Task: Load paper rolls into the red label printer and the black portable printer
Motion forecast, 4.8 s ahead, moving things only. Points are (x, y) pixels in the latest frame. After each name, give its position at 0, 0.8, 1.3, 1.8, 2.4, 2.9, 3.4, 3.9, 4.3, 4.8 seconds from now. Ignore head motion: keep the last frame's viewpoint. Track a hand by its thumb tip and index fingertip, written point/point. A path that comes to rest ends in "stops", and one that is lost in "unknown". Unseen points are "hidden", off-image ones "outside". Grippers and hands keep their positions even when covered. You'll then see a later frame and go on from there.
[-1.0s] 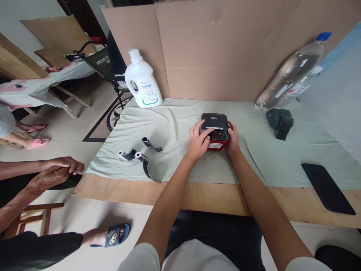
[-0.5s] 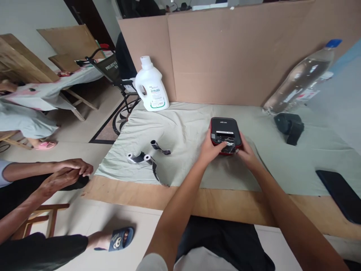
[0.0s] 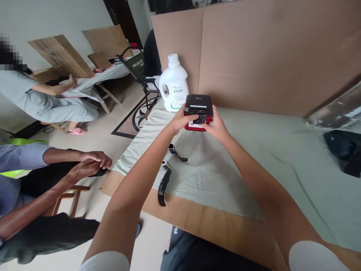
red label printer: (199, 112) (181, 113) stops
black portable printer: (345, 148) (345, 148) (345, 148) (346, 147) (282, 145) (250, 151) (254, 156) (251, 154) stops
left hand: (199, 117)/(195, 105) (177, 118)/(177, 108) (173, 148)/(176, 126) (224, 230)/(229, 204) (223, 228)/(227, 206) (225, 229)/(227, 206) (223, 230)/(227, 209) (238, 147)/(236, 140) (239, 149)/(238, 143) (242, 148)/(242, 148)
right hand: (198, 124)/(207, 103) (178, 123)/(189, 106) (262, 143)/(269, 132) (324, 144)/outside (269, 154)/(296, 144) (239, 156)/(260, 150) (250, 174)/(269, 155) (267, 146)/(260, 140) (269, 147)/(264, 141) (273, 147)/(266, 141)

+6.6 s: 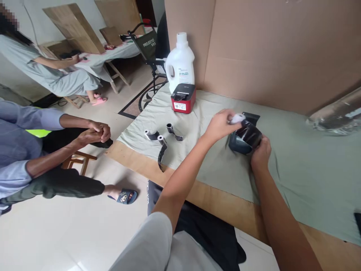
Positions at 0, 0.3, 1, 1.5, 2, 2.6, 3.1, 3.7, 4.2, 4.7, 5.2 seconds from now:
paper roll with black strip: (162, 142) (162, 142) (162, 142) (168, 146) (244, 145) (244, 138) (242, 141) (243, 140) (241, 139) hidden hidden
paper roll with black strip: (237, 119) (192, 146) (189, 150) stops
left hand: (239, 123)/(235, 120) (195, 148)/(190, 148) (155, 136)/(156, 144) (170, 147)/(166, 138) (240, 150)/(248, 129) (240, 151)/(236, 137) (241, 153)/(238, 142) (242, 153)/(238, 142) (238, 153)/(240, 144) (240, 156)/(245, 156) (240, 157)/(246, 157)
right hand: (266, 138)/(258, 135) (265, 140)/(259, 135) (264, 140)/(258, 135) (262, 139)/(256, 136) (240, 150)/(246, 150) (253, 127)/(256, 132) (243, 133)/(243, 129) (242, 132)/(242, 131) (254, 122)/(258, 112) (251, 133)/(248, 133) (246, 135)/(247, 129)

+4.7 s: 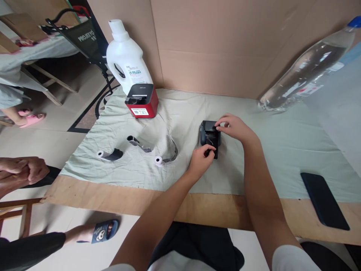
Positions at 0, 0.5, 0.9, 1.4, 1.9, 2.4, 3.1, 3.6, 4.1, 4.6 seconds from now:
red label printer: (142, 101) (142, 101) (142, 101) (142, 101) (142, 101) (142, 101) (142, 101) (208, 111) (214, 132) (210, 132)
black portable printer: (209, 135) (211, 134) (212, 133) (217, 134) (278, 125) (280, 124) stops
left hand: (212, 152)/(217, 151) (212, 153)/(218, 152) (209, 148)/(211, 134) (211, 148)/(209, 131) (273, 135)/(273, 121) (264, 130)/(266, 116) (134, 94)/(134, 97) (197, 112)/(196, 105) (202, 134)/(202, 126) (196, 136)/(197, 127)
right hand: (217, 127)/(215, 127) (214, 128)/(214, 122) (213, 128)/(218, 123) (230, 125)/(222, 123) (301, 112)/(285, 117) (299, 113)/(296, 112) unknown

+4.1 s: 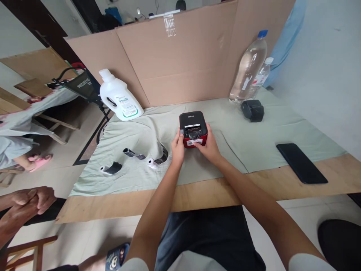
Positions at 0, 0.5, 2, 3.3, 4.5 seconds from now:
paper roll with black strip: (129, 152) (129, 152) (129, 152) (129, 152) (161, 127)
paper roll with black strip: hidden hidden (190, 133) (125, 130) (129, 136)
left hand: (182, 132)/(182, 126) (177, 135)/(178, 128) (186, 141)/(190, 134) (193, 140)/(179, 127) (191, 140)/(182, 130)
right hand: (192, 142)/(205, 122) (189, 143)/(203, 124) (199, 115)/(198, 109) (127, 135)/(127, 131) (158, 127)/(159, 123)

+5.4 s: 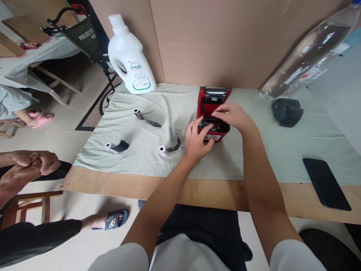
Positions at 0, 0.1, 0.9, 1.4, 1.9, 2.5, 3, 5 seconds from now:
red label printer: (213, 117) (214, 116) (213, 121) (213, 120) (213, 121) (213, 121) (213, 121) (144, 95)
left hand: (209, 137)/(212, 126) (210, 137)/(212, 126) (209, 137)/(212, 125) (210, 125)/(213, 124) (202, 118)/(202, 112) (200, 119)/(197, 112) (200, 118)/(199, 115) (127, 93)/(129, 91)
right hand: (213, 112)/(212, 115) (227, 99)/(222, 103) (223, 118)/(220, 109) (226, 115)/(222, 107) (226, 117)/(225, 110) (224, 117)/(224, 107) (226, 118)/(223, 109) (156, 105)/(159, 91)

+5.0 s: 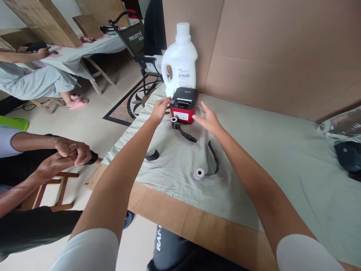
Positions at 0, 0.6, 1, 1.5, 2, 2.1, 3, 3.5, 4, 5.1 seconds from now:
black portable printer: (350, 158) (350, 158) (347, 155) (282, 147) (248, 153) (248, 152) (245, 154) (246, 154) (249, 151) (251, 155)
paper roll with black strip: hidden hidden hidden hidden hidden hidden hidden hidden (256, 155) (262, 149)
left hand: (171, 101)/(173, 99) (332, 146)/(327, 150) (337, 170)/(339, 169) (284, 145)/(280, 142) (240, 155)/(246, 150) (239, 156)/(246, 150) (230, 157)/(242, 154) (233, 154)/(242, 151) (248, 148)/(249, 135) (261, 149)/(261, 147)
right hand: (197, 119)/(202, 105) (355, 176)/outside (337, 163)/outside (283, 158)/(323, 149) (245, 161)/(276, 153) (244, 162)/(275, 153) (239, 165)/(265, 156) (239, 165)/(265, 157) (239, 163)/(265, 156) (296, 170)/(281, 161)

